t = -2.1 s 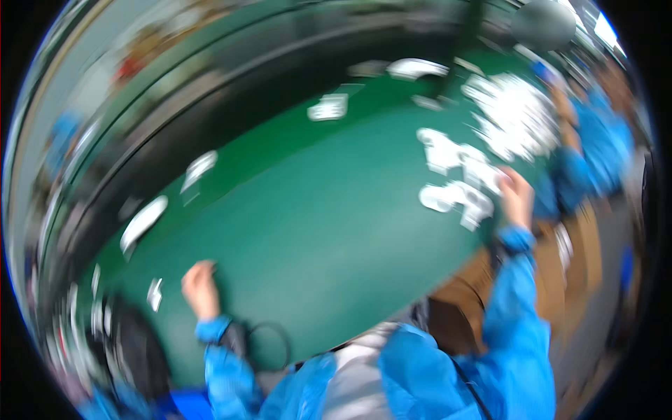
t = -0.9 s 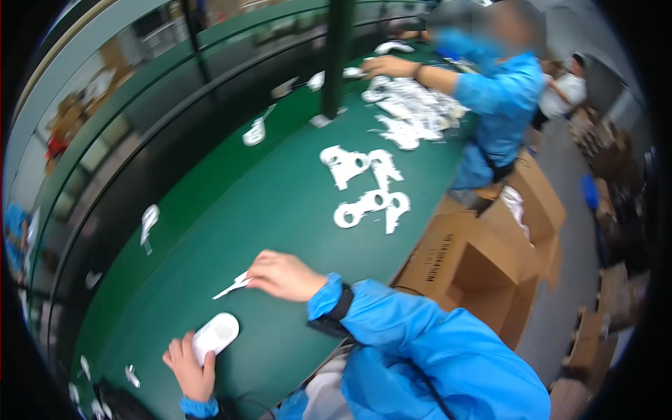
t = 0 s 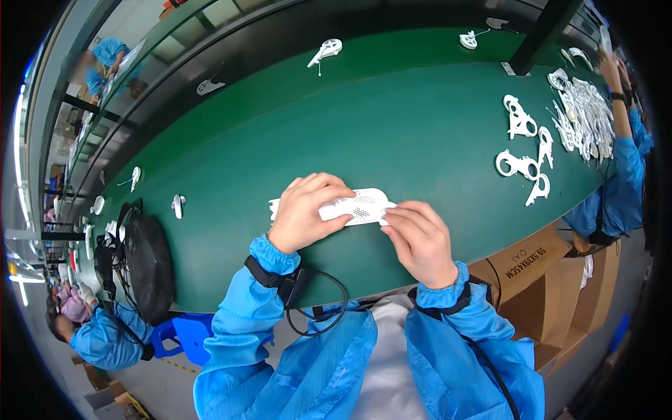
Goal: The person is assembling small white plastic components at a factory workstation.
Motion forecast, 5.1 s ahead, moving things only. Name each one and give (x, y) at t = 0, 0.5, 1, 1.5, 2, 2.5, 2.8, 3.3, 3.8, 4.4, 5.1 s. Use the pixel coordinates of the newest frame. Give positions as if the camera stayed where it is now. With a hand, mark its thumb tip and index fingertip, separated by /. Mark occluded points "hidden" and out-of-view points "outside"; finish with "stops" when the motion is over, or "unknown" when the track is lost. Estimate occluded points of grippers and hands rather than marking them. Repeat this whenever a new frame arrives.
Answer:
white curved plastic housing: (334, 208) (327, 207) (330, 209) (326, 215) (345, 74) (429, 20) stops
white plastic ring plate: (370, 208) (354, 206) (354, 208) (351, 211) hidden hidden hidden hidden hidden hidden hidden
white plastic ring plate: (510, 165) (510, 165) (510, 165) (510, 165) (510, 165) (510, 165) (510, 165) (502, 157) (467, 169) (446, 170) (405, 154)
left hand: (346, 216)/(349, 194) (341, 205)/(345, 196) (342, 227)/(346, 201) (344, 230)/(345, 200) (233, 179)/(231, 174) (228, 185)/(225, 180) (232, 184)/(231, 180) (234, 183)/(233, 180) (236, 188)/(235, 182) (244, 189)/(242, 183) (236, 203)/(233, 193)
right hand: (388, 230)/(390, 219) (367, 222)/(370, 211) (360, 243)/(370, 214) (365, 243)/(367, 212) (384, 102)/(382, 99) (447, 94)/(442, 84) (531, 169)/(531, 155) (503, 150)/(498, 144) (470, 157)/(467, 139) (487, 177)/(477, 149) (416, 161)/(419, 155)

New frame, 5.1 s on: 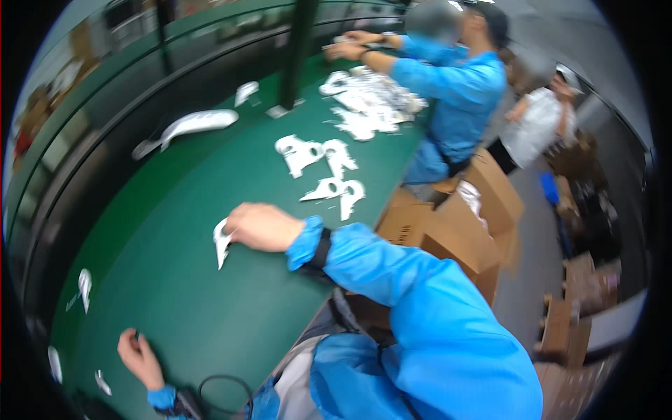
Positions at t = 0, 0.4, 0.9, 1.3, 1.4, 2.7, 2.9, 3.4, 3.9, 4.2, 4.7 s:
white curved plastic housing: hidden hidden hidden (59, 352) (59, 353) (138, 364) (137, 361) (137, 360) (137, 355) (143, 354) (146, 355)
white plastic ring plate: (223, 239) (206, 232) (172, 265) (168, 281) (166, 282) (164, 326) (167, 330) (167, 334) stops
left hand: (138, 339)/(131, 332) (148, 327)/(143, 323) (76, 324)/(71, 316) (65, 351)/(59, 346) (63, 350)/(59, 345) (167, 341)/(157, 328) (166, 341)/(158, 330) (164, 338)/(160, 331) (172, 347)/(159, 331) (181, 349)/(165, 334) (179, 350)/(162, 329)
right hand: (235, 239)/(236, 233) (217, 218)/(222, 217) (178, 259)/(182, 253) (169, 270)/(180, 263) (168, 271)/(179, 264) (185, 333)/(182, 327) (184, 335)/(182, 328) (182, 337)/(177, 330) (187, 350)/(178, 330) (205, 354)/(181, 332) (202, 348)/(182, 335)

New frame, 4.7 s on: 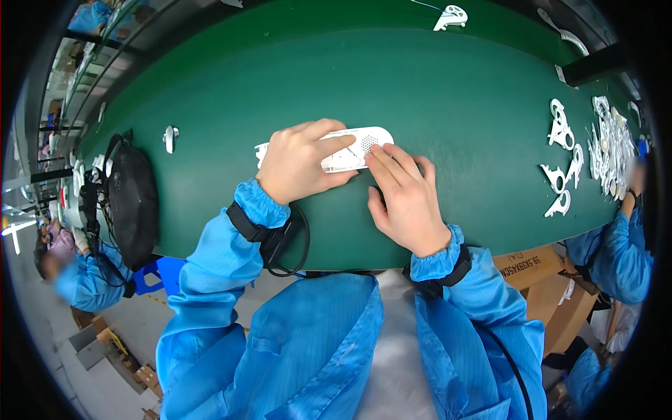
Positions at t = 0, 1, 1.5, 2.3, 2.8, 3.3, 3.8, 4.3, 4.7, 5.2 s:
white curved plastic housing: (329, 151) outside stops
stacked white plastic ring plates: (575, 165) (575, 165) (575, 165) (576, 158) (564, 165) (515, 154) (367, 114) (364, 117) (370, 118) (371, 122)
left hand: (345, 170)/(356, 133) (265, 99)/(272, 117) (268, 99)/(270, 116) (270, 99)/(272, 114) (264, 102)/(266, 113) (284, 112)/(300, 109) (365, 119)/(385, 107) (367, 132)/(389, 148) (365, 126)/(367, 157) (370, 128)/(386, 142)
right hand: (378, 191)/(372, 159) (454, 54)/(451, 29) (570, 167)/(581, 158) (586, 152)/(579, 153) (570, 163)/(564, 161) (530, 147)/(526, 128) (385, 90)/(376, 76) (384, 96)/(376, 82) (383, 93)/(371, 97) (384, 91)/(376, 105)

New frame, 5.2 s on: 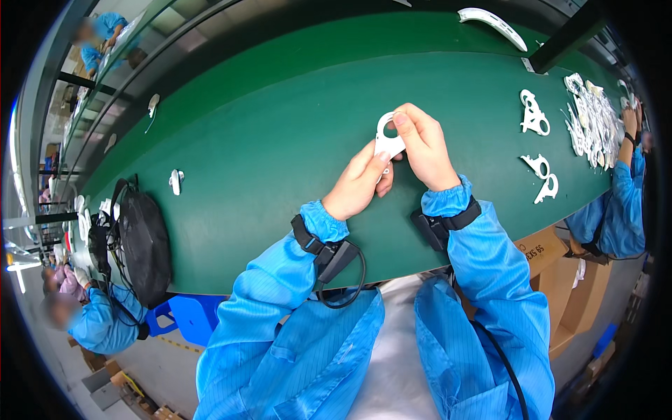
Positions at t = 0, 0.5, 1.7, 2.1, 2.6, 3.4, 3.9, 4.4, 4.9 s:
stacked white plastic ring plates: (388, 143) (395, 139) (362, 146) (358, 138) (366, 134) (350, 113) (355, 116) (356, 117) (358, 124)
white plastic ring plate: (534, 120) (534, 120) (534, 120) (534, 120) (527, 115) (460, 124) (363, 117) (364, 121) (368, 126)
left hand: (386, 149)/(400, 161) (385, 146)/(395, 159) (356, 149)/(361, 158) (355, 142)/(363, 148) (358, 141)/(365, 144) (325, 120)/(363, 128) (339, 122)/(367, 130) (346, 123)/(370, 137) (351, 127)/(372, 135)
right hand: (394, 114)/(387, 128) (404, 112)/(398, 122) (377, 126)/(377, 129) (483, 85)/(481, 79) (530, 107)/(529, 103) (475, 107)/(467, 98) (380, 105)/(379, 96) (372, 104)/(368, 95) (363, 107)/(358, 101)

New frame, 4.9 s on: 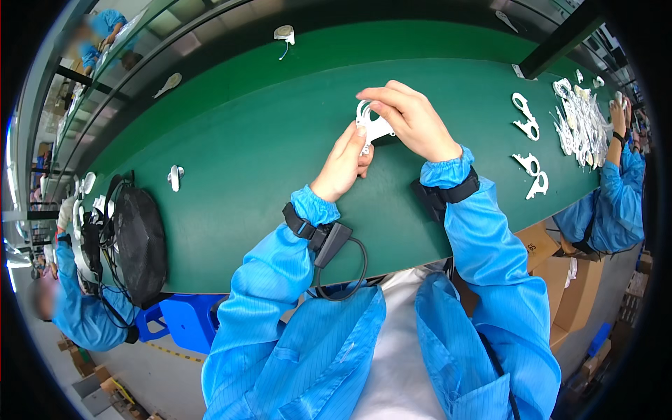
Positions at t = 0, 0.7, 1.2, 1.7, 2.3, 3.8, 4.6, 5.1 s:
stacked white plastic ring plates: (366, 122) (376, 127) (381, 132) (383, 133) (381, 134) (379, 133) (381, 134) (387, 142)
white plastic ring plate: (377, 124) (384, 130) (389, 135) (392, 135) (389, 135) (386, 135) (387, 136) (394, 141)
left hand: (361, 124)/(379, 133) (365, 129)/(377, 136) (368, 131)/(380, 139) (370, 130)/(382, 144) (367, 130)/(381, 145) (369, 133)/(378, 143) (370, 135)/(373, 154) (382, 138)/(384, 145)
right hand: (374, 105)/(369, 100) (378, 107)/(373, 102) (386, 117)/(380, 111) (391, 122)/(385, 111) (389, 120)/(382, 112) (386, 112)/(380, 117) (381, 114)/(376, 118) (396, 116)/(394, 125)

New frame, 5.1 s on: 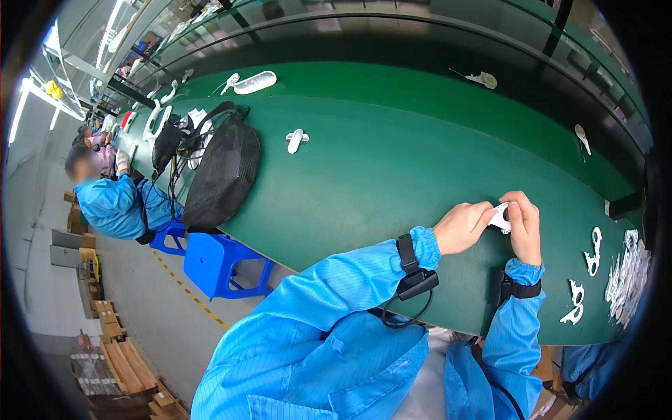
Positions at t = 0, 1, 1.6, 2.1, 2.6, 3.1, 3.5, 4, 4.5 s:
white curved plastic housing: (254, 83) hidden (297, 65) (453, 210) (463, 217) (454, 217) (456, 214) (449, 215) (460, 226)
stacked white plastic ring plates: (501, 218) (573, 258) stops
white plastic ring plate: (503, 219) (567, 256) (574, 252) (515, 250) (476, 229) (461, 219) (457, 217) stops
left hand: (492, 210)/(488, 216) (292, 74)/(298, 52) (289, 56)/(288, 47) (456, 197)/(458, 181) (438, 213)/(453, 196) (443, 208)/(454, 202) (447, 214)/(456, 205) (443, 230)/(455, 210) (435, 219)/(450, 197)
right hand: (512, 199)/(505, 204) (579, 253)/(573, 254) (585, 251)/(583, 243) (533, 243)/(529, 241) (492, 223)/(492, 220) (465, 239)/(471, 228) (459, 236)/(466, 229) (446, 261)/(465, 227) (451, 256)/(458, 227)

